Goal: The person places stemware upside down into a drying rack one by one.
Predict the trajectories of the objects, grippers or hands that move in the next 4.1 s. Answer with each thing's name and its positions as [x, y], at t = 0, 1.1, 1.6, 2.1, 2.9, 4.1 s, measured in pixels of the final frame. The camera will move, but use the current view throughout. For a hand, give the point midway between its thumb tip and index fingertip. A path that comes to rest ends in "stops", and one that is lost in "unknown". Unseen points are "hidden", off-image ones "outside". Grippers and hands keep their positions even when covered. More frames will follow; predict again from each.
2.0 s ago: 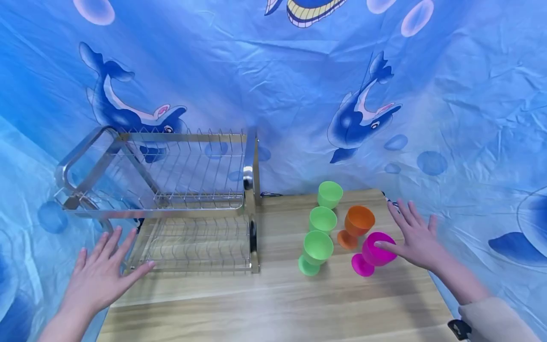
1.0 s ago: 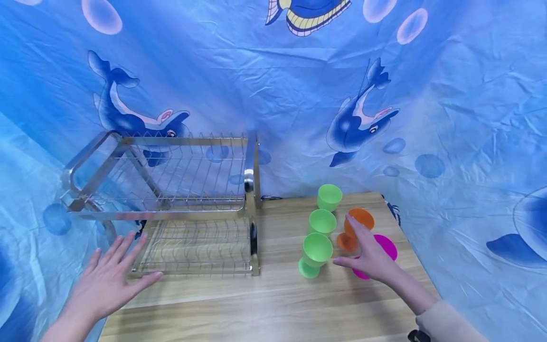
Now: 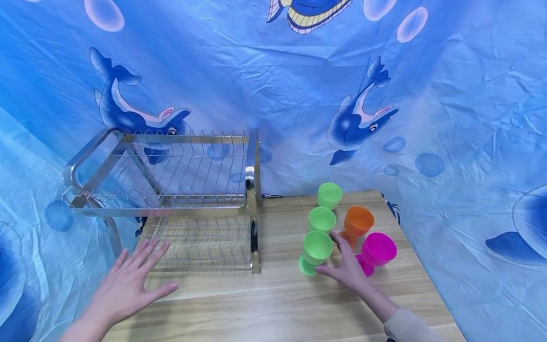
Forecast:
green plastic goblet: [315, 254] [316, 253] [310, 239] [298, 236] [287, 235] [272, 242]
left hand: [165, 265] [185, 272] [209, 276] [252, 267] [266, 252] [244, 256]
right hand: [320, 252] [317, 249] [315, 235] [306, 231] [297, 231] [289, 238]

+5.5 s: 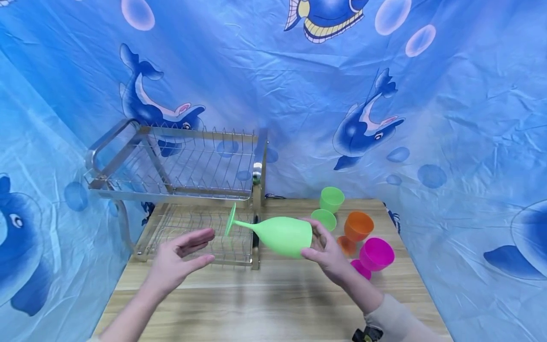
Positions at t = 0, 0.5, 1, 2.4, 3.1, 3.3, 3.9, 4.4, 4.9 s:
green plastic goblet: [276, 235] [261, 240] [256, 239] [174, 184] [148, 135] [146, 139] [153, 141] stops
left hand: [207, 244] [239, 230] [245, 223] [164, 160] [139, 112] [136, 117] [145, 121] [145, 120] [136, 118]
right hand: [294, 237] [277, 246] [269, 247] [264, 165] [257, 157] [254, 157] stops

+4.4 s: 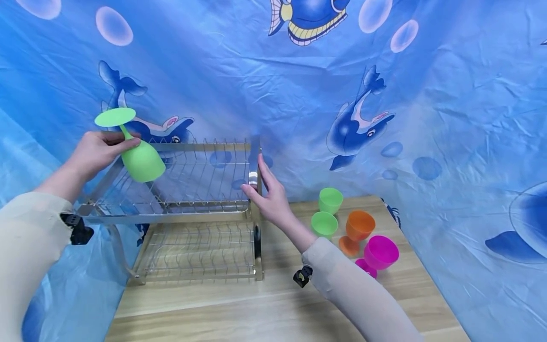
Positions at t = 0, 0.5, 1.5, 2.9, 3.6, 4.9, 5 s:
green plastic goblet: [324, 226] [324, 226] [324, 226] [319, 227] [319, 228] [296, 239] [294, 240]
left hand: [132, 137] [122, 136] [142, 177] [207, 265] [220, 271] [262, 265] [266, 262]
right hand: [246, 169] [245, 169] [295, 183] [320, 223] [319, 223] [304, 229] [301, 230]

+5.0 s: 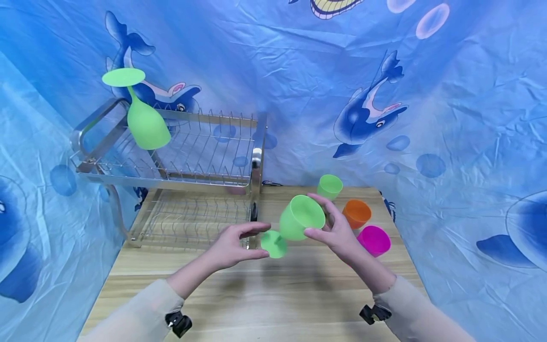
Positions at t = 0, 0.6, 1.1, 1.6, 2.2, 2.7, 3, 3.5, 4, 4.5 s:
green plastic goblet: [297, 222] [288, 222] [284, 220] [274, 227] [269, 230] [269, 232] [275, 232] [281, 230] [271, 223] [259, 227]
left hand: [264, 242] [268, 237] [265, 235] [252, 241] [243, 241] [243, 239] [231, 228] [209, 224] [221, 230] [243, 215]
right hand: [302, 214] [291, 215] [290, 211] [296, 217] [278, 227] [281, 229] [292, 227] [300, 227] [288, 225] [275, 232]

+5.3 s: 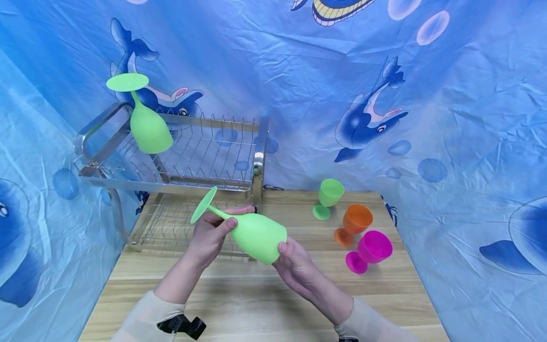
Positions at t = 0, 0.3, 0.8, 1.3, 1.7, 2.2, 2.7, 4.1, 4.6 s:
green plastic goblet: [251, 233] [244, 233] [219, 223] [182, 182] [172, 136] [182, 126] [185, 128] stops
left hand: [237, 216] [230, 213] [207, 200] [173, 154] [164, 115] [165, 109] [168, 109] [179, 110] [170, 124]
right hand: [264, 239] [261, 241] [277, 204] [259, 164] [252, 156] stops

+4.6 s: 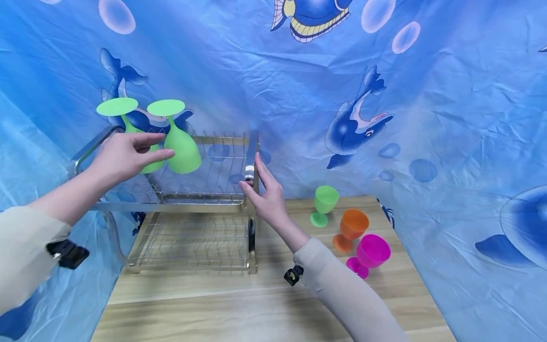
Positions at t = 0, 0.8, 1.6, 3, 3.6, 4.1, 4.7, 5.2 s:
magenta plastic goblet: [370, 255] [370, 255] [370, 255] [367, 252] [338, 249] [303, 248] [284, 247] [280, 247]
left hand: [161, 143] [167, 220] [211, 257] [226, 264] [236, 267] [256, 266] [264, 263] [260, 262]
right hand: [243, 167] [306, 194] [374, 227] [367, 252] [340, 252] [306, 250] [285, 249] [283, 248]

